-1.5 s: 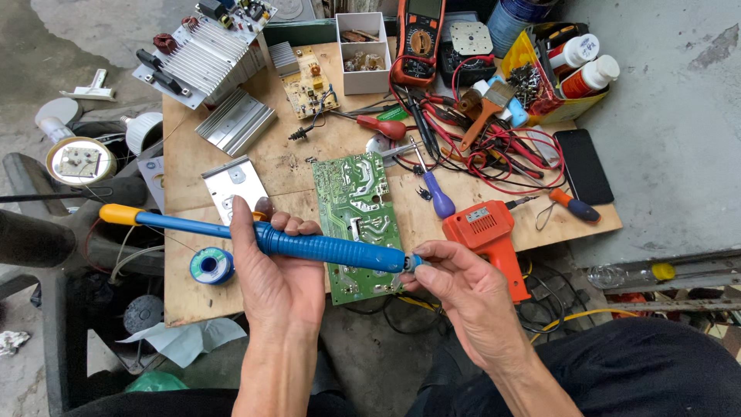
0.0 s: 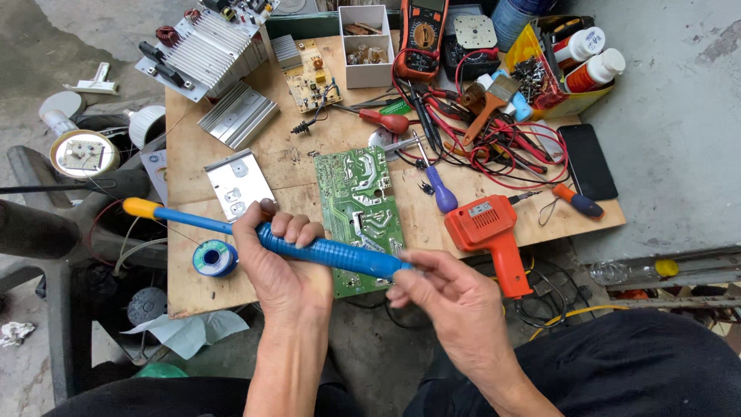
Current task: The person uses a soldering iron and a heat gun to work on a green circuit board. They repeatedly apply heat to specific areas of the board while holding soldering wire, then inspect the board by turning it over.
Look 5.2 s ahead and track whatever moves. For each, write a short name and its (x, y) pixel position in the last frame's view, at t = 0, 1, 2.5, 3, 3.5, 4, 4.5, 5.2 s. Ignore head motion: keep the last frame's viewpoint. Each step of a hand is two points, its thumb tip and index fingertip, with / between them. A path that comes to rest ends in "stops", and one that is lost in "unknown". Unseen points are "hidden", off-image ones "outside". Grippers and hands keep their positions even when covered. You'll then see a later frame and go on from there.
blue desoldering pump with yellow plunger cap: (284, 241) (284, 251) (304, 262) (311, 261) (319, 257) (139, 86) (197, 86) (242, 129)
left hand: (256, 204)/(265, 208) (255, 210)/(257, 209) (250, 214)/(284, 221) (259, 210)/(297, 213) (281, 205)/(316, 211) (164, 45)/(132, 36) (235, 80)/(189, 54) (270, 129)/(244, 108)
right hand: (401, 278)/(398, 257) (399, 308)/(402, 282) (363, 332)/(367, 288) (377, 329)/(356, 291) (348, 328)/(342, 283) (334, 133)/(329, 132) (316, 138)/(312, 108) (507, 230)/(517, 216)

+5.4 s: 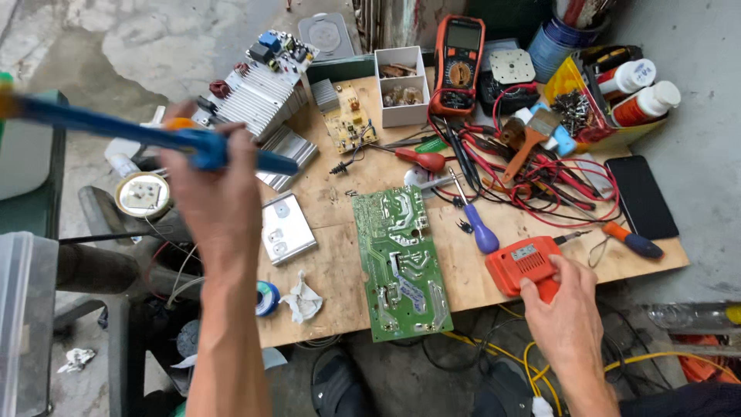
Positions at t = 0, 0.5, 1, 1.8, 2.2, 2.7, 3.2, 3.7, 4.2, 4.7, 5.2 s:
blue desoldering pump with yellow plunger cap: (203, 148) (156, 246) (256, 272) (273, 301) (273, 288) stops
orange soldering gun: (528, 271) (529, 269) (616, 301) (486, 296) (484, 302) (475, 300) (477, 301) (475, 301) (471, 303) stops
left hand: (240, 132)/(195, 106) (205, 200)/(144, 180) (278, 230)/(267, 239) (282, 259)/(289, 274) (289, 249)/(285, 258) stops
right hand: (527, 283)/(550, 258) (531, 302)/(563, 270) (540, 296)/(541, 282) (447, 309)/(450, 327) (446, 315)/(452, 326) (439, 314)/(443, 322) (441, 315)/(446, 329) (439, 316)/(444, 326) (437, 318)/(446, 323) (438, 318)/(446, 334) (437, 319)/(447, 322)

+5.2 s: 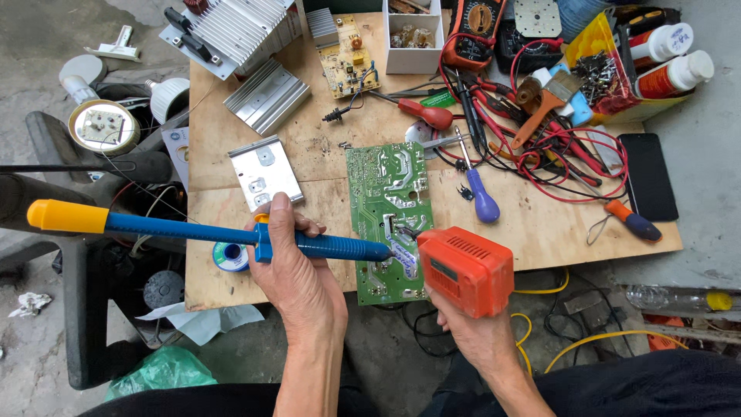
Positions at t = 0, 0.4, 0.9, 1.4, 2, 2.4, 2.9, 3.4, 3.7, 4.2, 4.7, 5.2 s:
blue desoldering pump with yellow plunger cap: (263, 241) (266, 243) (268, 243) (269, 243) (263, 239) (264, 220) (276, 209) (278, 210) (279, 209) (288, 204) (297, 199) (307, 186)
orange soldering gun: (465, 273) (458, 281) (472, 275) (476, 275) (459, 281) (473, 273) (474, 272) (472, 272) (473, 272) (474, 272) (474, 272) (482, 275)
left hand: (279, 202)/(275, 211) (281, 205)/(279, 215) (281, 206)/(279, 215) (283, 206)/(280, 215) (274, 202)/(274, 209) (269, 179)/(276, 196) (284, 170)/(288, 186) (284, 169)/(292, 192) (288, 169)/(290, 179) (299, 164)/(299, 181) (310, 159)/(311, 173) (323, 147)/(323, 169)
right hand: (430, 287)/(440, 290) (423, 285)/(425, 248) (437, 289)/(444, 300) (436, 285)/(445, 305) (422, 285)/(426, 247) (434, 284)/(439, 298) (433, 282)/(438, 298) (433, 283)/(438, 299) (433, 283)/(439, 303) (433, 283)/(435, 296) stops

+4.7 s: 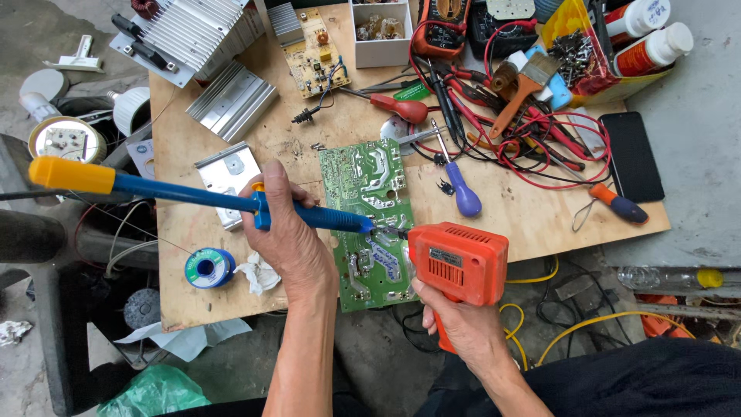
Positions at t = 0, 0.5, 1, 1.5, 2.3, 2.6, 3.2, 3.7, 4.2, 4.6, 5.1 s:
blue desoldering pump with yellow plunger cap: (262, 210) (269, 196) (192, 252) (213, 288) (290, 287) (291, 287) (278, 284) (308, 273) (451, 340) (423, 392) (417, 365)
orange soldering gun: (457, 268) (466, 271) (531, 274) (548, 275) (452, 4) (441, 4) (529, 85) (509, 236) (521, 248) stops
left hand: (270, 167)/(275, 181) (282, 154)/(286, 176) (193, 201)/(192, 212) (227, 243)/(227, 245) (313, 254)/(307, 255) (314, 255)/(308, 257) (298, 256)/(283, 249) (336, 260)/(312, 233) (445, 339)/(458, 316) (429, 386)/(426, 360) (446, 365)/(445, 354)
right hand: (417, 282)/(420, 293) (421, 281)/(422, 296) (483, 275)/(525, 251) (498, 274)/(498, 274) (417, 48)/(421, 60) (413, 46)/(419, 57) (497, 112)/(506, 124) (518, 261)/(539, 241) (672, 272)/(585, 231) (487, 377)/(436, 334) (475, 350)/(432, 341)

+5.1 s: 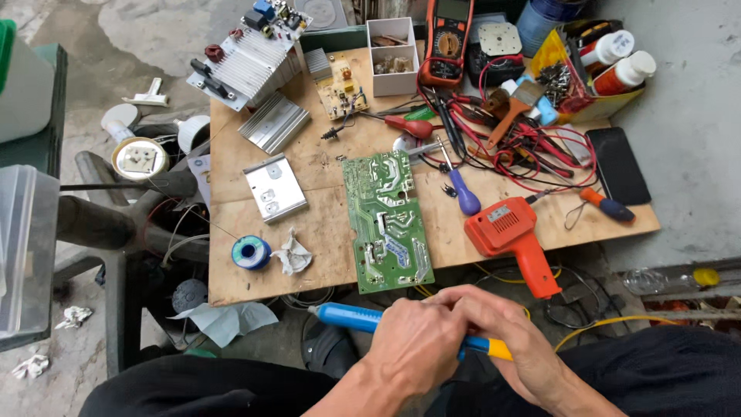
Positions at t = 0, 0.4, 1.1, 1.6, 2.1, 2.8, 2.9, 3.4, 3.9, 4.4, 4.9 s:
blue desoldering pump with yellow plunger cap: (419, 331) (428, 326) (321, 230) (302, 270) (311, 275) (289, 274) (289, 274) (285, 276) (278, 279) (272, 281) (264, 295)
left hand: (446, 337)/(446, 329) (463, 331)/(467, 312) (348, 194)/(347, 206) (266, 229)/(277, 234) (281, 240)/(285, 244) (244, 247)/(260, 251) (245, 248)/(261, 251) (241, 252)/(258, 254) (241, 252)/(252, 255) (233, 257)/(245, 258) (217, 275)/(233, 271)
right hand: (465, 307)/(431, 307) (470, 292)/(455, 312) (452, 282)/(422, 281) (400, 324)/(404, 299) (398, 324)/(400, 301) (403, 304)/(401, 293) (402, 303)/(401, 294) (403, 295)/(396, 292) (400, 293)/(394, 292) (399, 282)/(397, 277) (332, 167)/(329, 164)

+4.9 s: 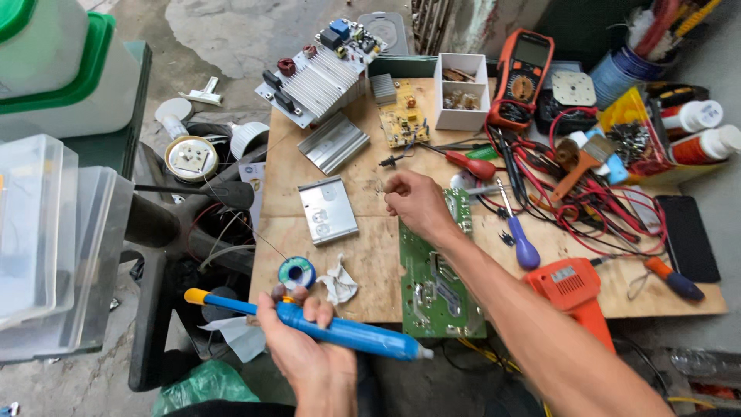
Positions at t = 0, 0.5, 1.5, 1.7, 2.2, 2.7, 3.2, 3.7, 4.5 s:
blue desoldering pump with yellow plunger cap: (308, 324) (304, 307) (288, 307) (292, 303) (217, 249) (226, 224) (327, 90) (317, 125) (336, 206)
left hand: (264, 296)/(281, 295) (278, 277)/(289, 279) (291, 278)/(269, 273) (298, 279)/(276, 270) (279, 222)/(259, 214) (274, 200)/(260, 195) (367, 116)/(342, 104) (351, 140)/(332, 132) (357, 189)/(351, 186)
right hand: (388, 198)/(385, 194) (375, 166)/(367, 169) (449, 311)/(445, 303) (453, 310)/(448, 312) (390, 246)/(385, 247) (387, 234)/(378, 230) (388, 169)/(392, 153) (438, 211)/(430, 207) (456, 253)/(447, 236)

